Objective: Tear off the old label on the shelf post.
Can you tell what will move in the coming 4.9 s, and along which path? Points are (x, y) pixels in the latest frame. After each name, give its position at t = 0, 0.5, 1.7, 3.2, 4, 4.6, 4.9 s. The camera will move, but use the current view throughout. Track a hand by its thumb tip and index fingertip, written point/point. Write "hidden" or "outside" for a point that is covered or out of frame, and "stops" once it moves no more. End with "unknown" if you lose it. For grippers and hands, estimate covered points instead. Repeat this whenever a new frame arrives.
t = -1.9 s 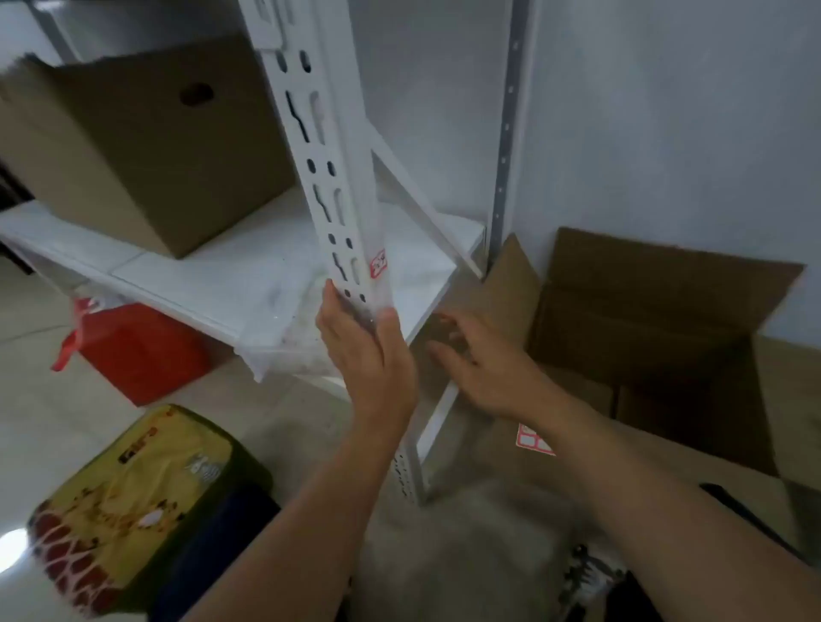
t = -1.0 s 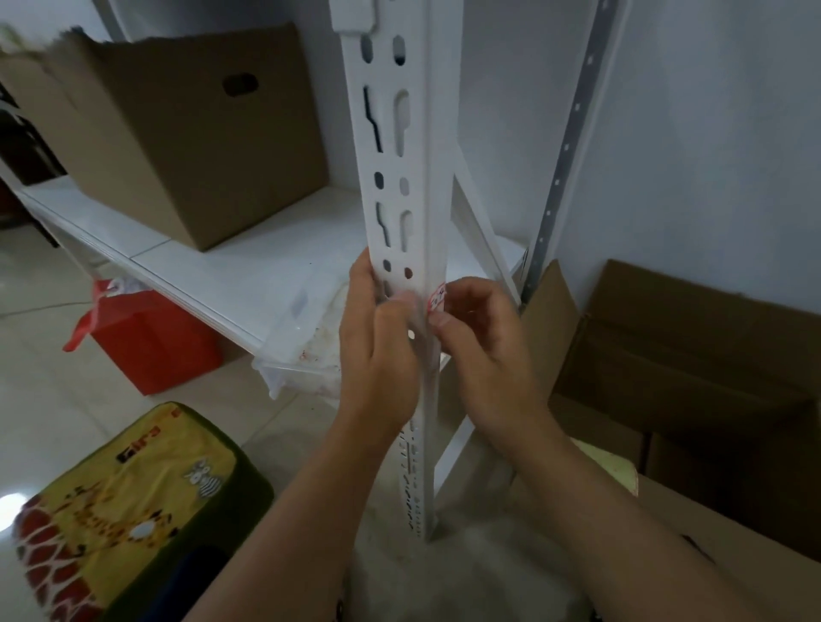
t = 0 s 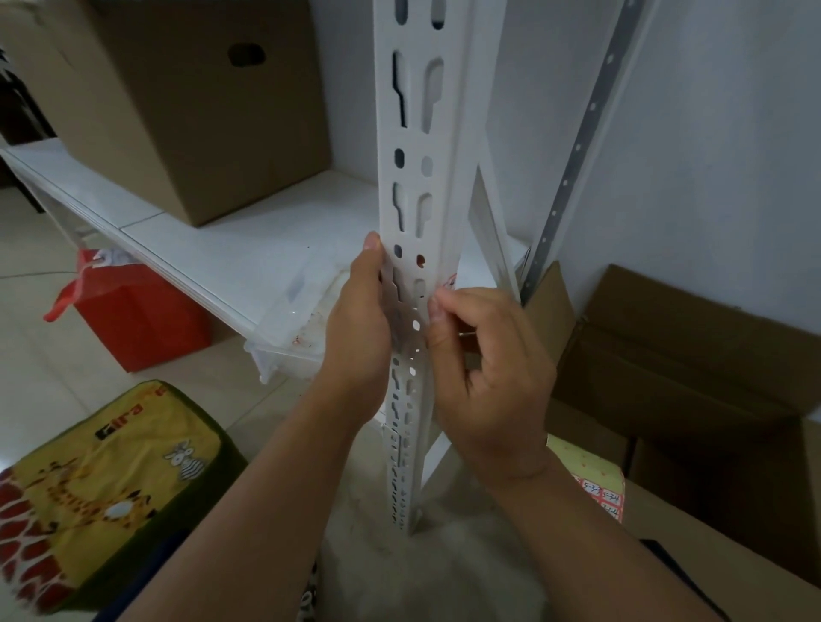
left hand: (377, 235)/(453, 245) (374, 237)/(430, 233) (374, 243)/(442, 244) (373, 240)/(443, 243) (376, 242)/(453, 255) (405, 315)/(400, 294) (451, 335)/(438, 304)
right hand: (442, 307)/(443, 298) (443, 303)/(445, 304) (433, 311)/(439, 303) (444, 304)/(450, 295) (440, 315)/(442, 318) (490, 306)/(460, 332) (527, 295)/(464, 338)

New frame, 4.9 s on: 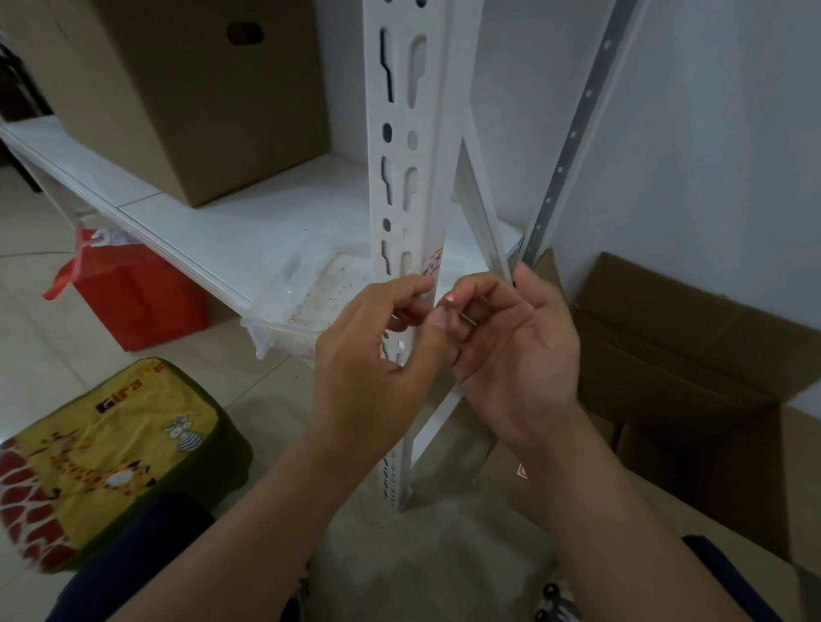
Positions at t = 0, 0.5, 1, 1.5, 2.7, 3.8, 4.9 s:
left hand: (435, 304)/(424, 276) (435, 306)/(431, 292) (434, 301)/(426, 293) (439, 306)/(432, 288) (345, 276)/(346, 290) (370, 252)/(429, 263) (368, 250)/(433, 268)
right hand: (506, 266)/(447, 307) (503, 271)/(440, 311) (501, 274)/(433, 309) (503, 272)/(434, 310) (428, 294)/(438, 278) (427, 296)/(436, 272) (439, 272)/(436, 273)

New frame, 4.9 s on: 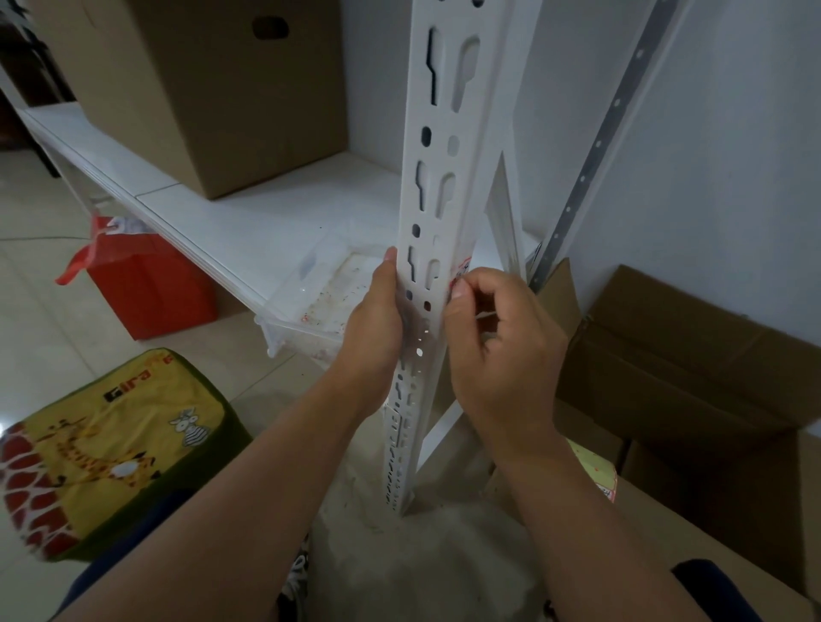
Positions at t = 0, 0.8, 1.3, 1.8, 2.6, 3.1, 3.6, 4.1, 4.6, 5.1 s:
left hand: (391, 254)/(457, 275) (393, 256)/(455, 275) (392, 256)/(450, 280) (402, 252)/(451, 308) (399, 260)/(453, 290) (400, 260)/(451, 296) (400, 261)/(450, 301) (398, 259)/(452, 285) (426, 313)/(395, 253) (450, 354)/(387, 285)
right hand: (467, 282)/(462, 282) (460, 282)/(441, 313) (459, 286)/(442, 317) (459, 283)/(446, 312) (450, 289)/(441, 311) (450, 289)/(437, 316) (450, 287)/(440, 315) (451, 291)/(438, 319) (453, 288)/(439, 322) (452, 288)/(447, 326)

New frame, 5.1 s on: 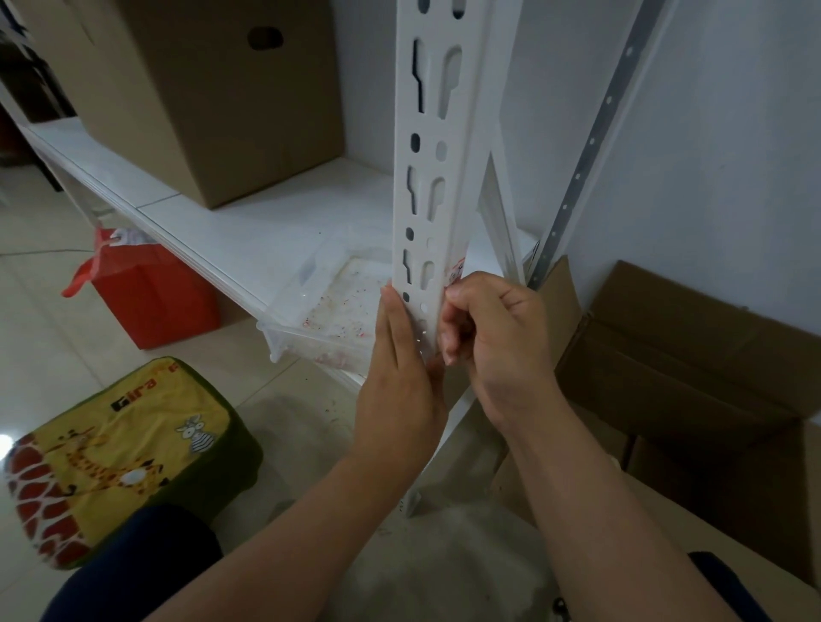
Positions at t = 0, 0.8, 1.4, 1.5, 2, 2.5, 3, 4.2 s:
left hand: (449, 354)/(384, 288) (444, 354)/(394, 291) (452, 355)/(394, 284) (453, 356)/(391, 282) (451, 349)/(390, 283) (448, 351)/(390, 284) (440, 351)/(382, 287) (466, 316)/(476, 294)
right hand: (448, 289)/(443, 327) (449, 290)/(438, 329) (443, 283)/(432, 318) (440, 284)/(432, 318) (448, 282)/(439, 321) (452, 285)/(439, 326) (453, 283)/(438, 312) (474, 314)/(471, 326)

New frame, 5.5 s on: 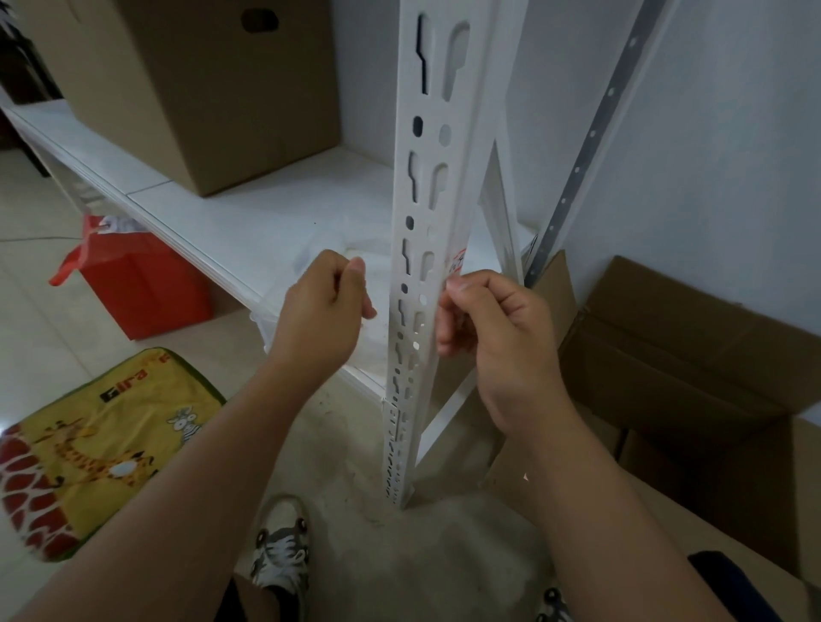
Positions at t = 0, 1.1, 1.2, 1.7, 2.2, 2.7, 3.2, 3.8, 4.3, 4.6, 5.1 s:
left hand: (354, 254)/(363, 285) (467, 394)/(424, 311) (473, 383)/(421, 310) (480, 396)/(428, 307) (498, 402)/(432, 308) (504, 400)/(431, 307) (481, 407)/(425, 311) (441, 308)/(451, 295) (473, 324)/(478, 318) (458, 317)/(464, 326) (422, 290)/(428, 344)
right hand: (453, 284)/(438, 315) (451, 279)/(438, 315) (451, 281)/(441, 315) (451, 281)/(438, 317) (454, 284)/(439, 315) (449, 288)/(446, 319) (449, 281)/(443, 314) (463, 321)/(463, 337) (469, 332)/(475, 348) (465, 332)/(460, 346) (469, 309)/(463, 344)

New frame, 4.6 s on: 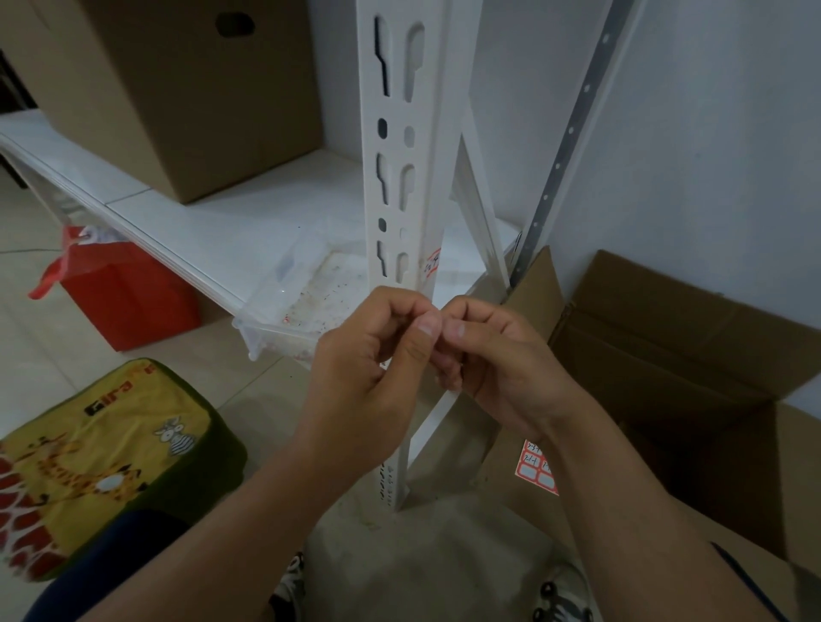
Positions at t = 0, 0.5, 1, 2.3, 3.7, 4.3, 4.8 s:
left hand: (433, 317)/(440, 326) (396, 291)/(405, 345) (306, 240)/(315, 276) (391, 285)/(404, 316) (388, 295)/(411, 320) stops
right hand: (441, 331)/(438, 345) (445, 308)/(442, 344) (448, 292)/(437, 332) (428, 266)/(416, 296) (430, 264)/(431, 303) (424, 274)/(426, 309) (426, 271)/(424, 312)

